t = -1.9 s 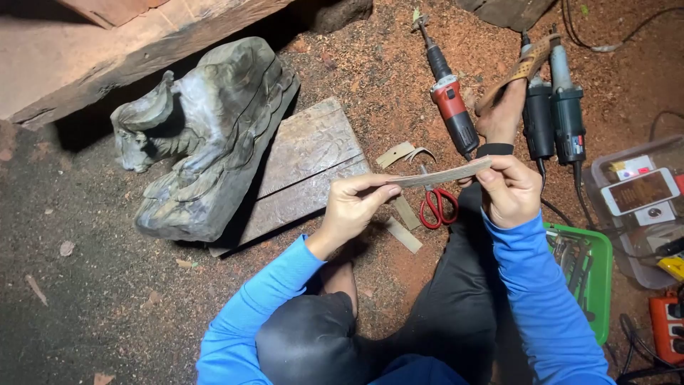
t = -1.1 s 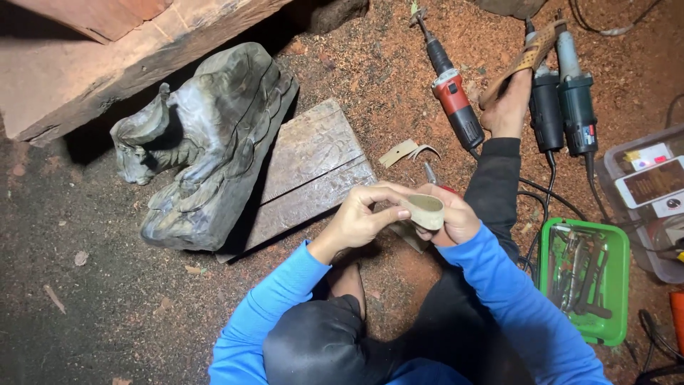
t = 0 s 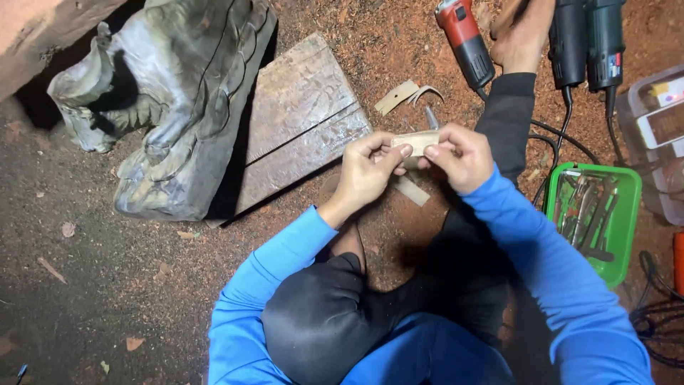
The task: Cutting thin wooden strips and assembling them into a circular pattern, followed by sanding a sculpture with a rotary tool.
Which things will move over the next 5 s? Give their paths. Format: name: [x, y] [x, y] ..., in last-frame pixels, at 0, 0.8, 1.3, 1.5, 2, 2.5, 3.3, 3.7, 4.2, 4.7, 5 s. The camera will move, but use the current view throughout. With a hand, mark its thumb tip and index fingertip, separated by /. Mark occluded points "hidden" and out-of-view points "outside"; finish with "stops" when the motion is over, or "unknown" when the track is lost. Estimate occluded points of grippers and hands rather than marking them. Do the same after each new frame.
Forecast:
red-handled scissors: [433, 121] [428, 150] [426, 162] [417, 178] [407, 181] [407, 188] [408, 199] [412, 207] [415, 202] stops
stack of thin beige strips: [416, 143] [362, 128] [360, 129] [362, 134] [365, 147] [370, 149] [378, 158] [387, 172] [385, 173] [391, 175] [392, 173]
left hand: [407, 147]/[406, 141] [356, 128]/[356, 127] [352, 126]/[350, 123] [358, 128]/[356, 126] [367, 143]/[367, 142] [373, 143]/[378, 143] [375, 153]/[382, 152] [377, 164]/[383, 163] [381, 170]/[383, 175] [387, 172]/[385, 178] [382, 166]/[390, 175]
right hand: [425, 148]/[424, 148] [417, 161]/[415, 148] [415, 182]/[406, 151] [413, 206]/[395, 161] [399, 207]/[384, 169] [411, 211]/[387, 175] [414, 224]/[394, 180] [418, 230]/[393, 194] [423, 226]/[401, 190] [419, 238]/[395, 209] [415, 227]/[400, 202]

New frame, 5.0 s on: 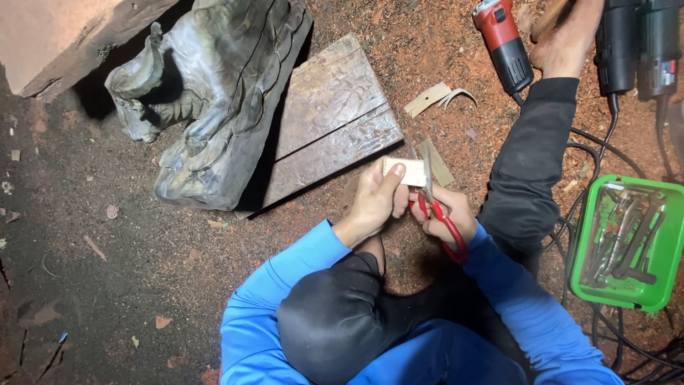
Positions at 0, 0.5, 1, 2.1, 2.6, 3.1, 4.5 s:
red-handled scissors: [433, 204] [437, 206] [430, 195] [427, 155] [426, 131] [407, 181] [408, 193]
stack of thin beige strips: [405, 172] [413, 184] [408, 172] [376, 158] [397, 158] [368, 133] [386, 156]
left hand: [395, 165]/[404, 174] [411, 182]/[401, 189] [400, 163]/[408, 180] [370, 134]/[374, 161] [389, 163]/[392, 155] [358, 137]/[363, 140] [379, 163]/[381, 177]
right hand: [427, 226]/[413, 200] [434, 236]/[415, 216] [421, 218]/[418, 208] [424, 166]/[416, 131] [409, 150]/[413, 102] [399, 205]/[393, 156] [395, 205]/[386, 178]

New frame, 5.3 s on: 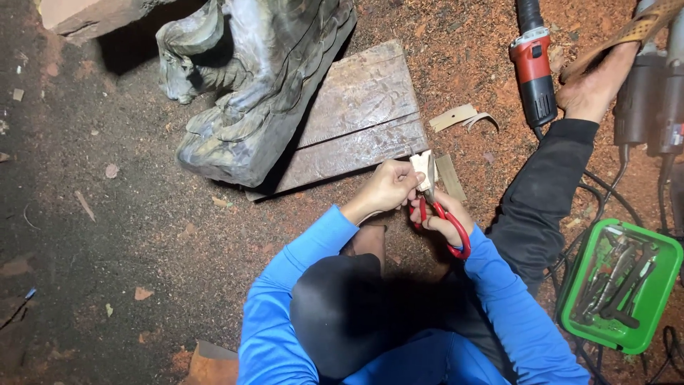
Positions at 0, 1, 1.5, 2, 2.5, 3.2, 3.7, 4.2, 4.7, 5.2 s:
red-handled scissors: [435, 206] [417, 215] [424, 231] stops
stack of thin beige strips: [422, 169] [395, 139] [421, 172] [427, 198] [443, 207] [469, 127] [465, 138] stops
thin tan strip: [450, 178] [450, 178] [450, 178] [450, 178] [450, 178] [450, 178] [452, 170] [465, 171] [427, 159] [440, 182]
thin pale beige strip: [448, 199] [448, 199] [448, 199] [448, 199] [448, 199] [448, 199] [448, 199] [448, 199] [436, 209] [444, 195]
left hand: [418, 176]/[417, 189] [402, 150]/[387, 123] [427, 189]/[421, 164] [428, 216]/[424, 194] [427, 224]/[429, 208] [462, 152]/[456, 130] [425, 202]/[426, 189] [448, 179]/[449, 175] [415, 169]/[415, 158] [432, 186]/[443, 173]
right hand: [428, 225]/[414, 200] [412, 235]/[424, 220] [420, 197]/[426, 169] [426, 221]/[428, 199] [455, 225]/[451, 205] [489, 184]/[487, 181] [448, 200]/[461, 192] [465, 204]/[462, 197] [436, 222]/[442, 218] [445, 194]/[453, 189]

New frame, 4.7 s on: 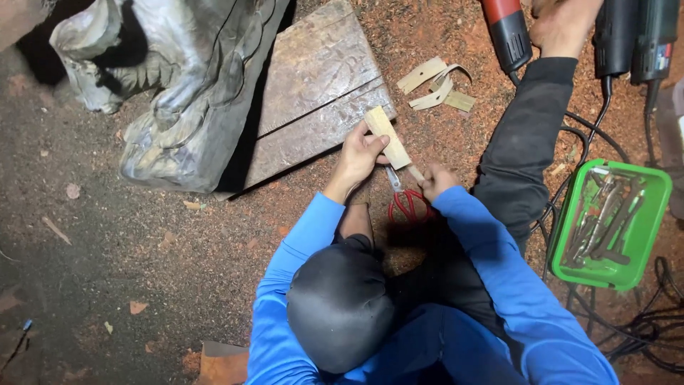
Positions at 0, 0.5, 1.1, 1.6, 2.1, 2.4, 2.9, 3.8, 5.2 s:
thin tan strip: [387, 137] [401, 168] [405, 172] [399, 152] [408, 159] [420, 160] [425, 162] [436, 168] [431, 164]
thin pale beige strip: [416, 174] [412, 174] [413, 173] [402, 151] [407, 157] [419, 158] [425, 160] [432, 164] [427, 161]
left hand: [386, 137]/[384, 124] [406, 154]/[417, 137] [410, 168]/[423, 152] [397, 148]/[402, 130] [385, 145]/[378, 146] [392, 157]/[384, 150] [397, 163]/[392, 154] [394, 159]/[395, 145] [383, 158]/[383, 151]
right hand: [421, 183]/[427, 177] [423, 158]/[431, 152] [421, 157]/[429, 153] [417, 173]/[419, 165] [435, 164]/[439, 148] [449, 160]/[447, 147] [458, 161]/[457, 148] [465, 156]/[462, 145] [457, 157]/[456, 145]

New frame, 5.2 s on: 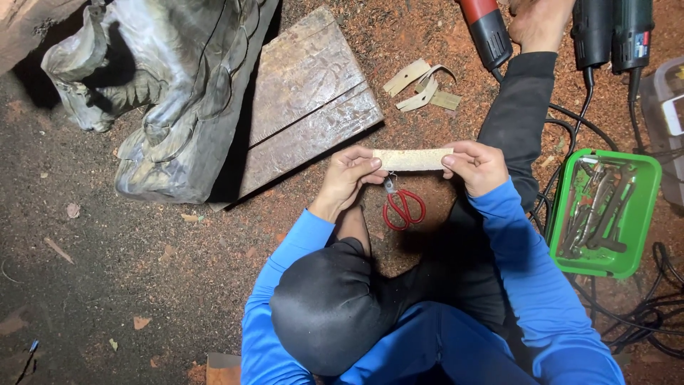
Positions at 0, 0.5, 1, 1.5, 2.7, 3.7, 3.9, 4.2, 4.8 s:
red-handled scissors: [400, 202] [400, 202] [400, 202] [400, 202] [410, 179] [398, 178] [398, 180] [397, 180] [408, 193]
thin tan strip: [413, 159] [414, 175] [410, 170] [406, 168] [371, 121] [368, 140] [369, 141] [368, 142] [380, 166]
thin pale beige strip: [413, 159] [414, 175] [410, 170] [406, 168] [371, 121] [368, 140] [369, 141] [368, 142] [380, 166]
left hand: [375, 162]/[376, 155] [400, 174]/[401, 171] [397, 174]/[398, 166] [398, 172]/[401, 163] [362, 117]/[364, 102] [366, 136]/[371, 136] [366, 136]/[373, 135] [366, 137]/[373, 132] [373, 163]/[379, 163]
right hand: [447, 158]/[446, 147] [424, 164]/[424, 157] [421, 179]/[425, 165] [417, 174]/[419, 165] [399, 192]/[400, 167] [400, 203]/[382, 167] [403, 200]/[381, 169] [403, 199]/[384, 169] [410, 211]/[394, 183]

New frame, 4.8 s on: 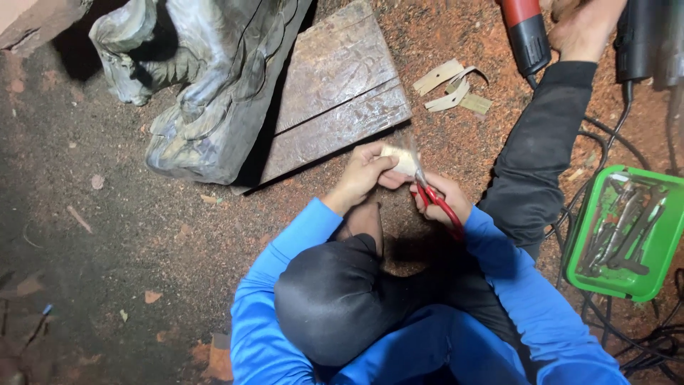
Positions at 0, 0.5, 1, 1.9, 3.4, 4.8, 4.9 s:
red-handled scissors: [426, 190] [433, 187] [429, 186] [422, 177] [424, 179] [416, 181] [415, 181]
thin tan strip: [400, 160] [409, 162] [417, 170] [405, 165] [403, 128] [404, 138] [404, 136]
thin pale beige strip: [400, 160] [409, 162] [417, 170] [405, 165] [403, 128] [404, 138] [404, 136]
left hand: [394, 157]/[399, 157] [409, 155]/[412, 158] [415, 153]/[414, 174] [403, 145]/[409, 157] [394, 131]/[389, 128] [398, 141]/[395, 139] [398, 139]/[396, 137]
right hand: [427, 209]/[412, 178] [429, 213]/[416, 188] [423, 213]/[411, 188] [423, 191]/[417, 151] [407, 202]/[407, 158] [407, 204]/[401, 168] [411, 200]/[402, 170]

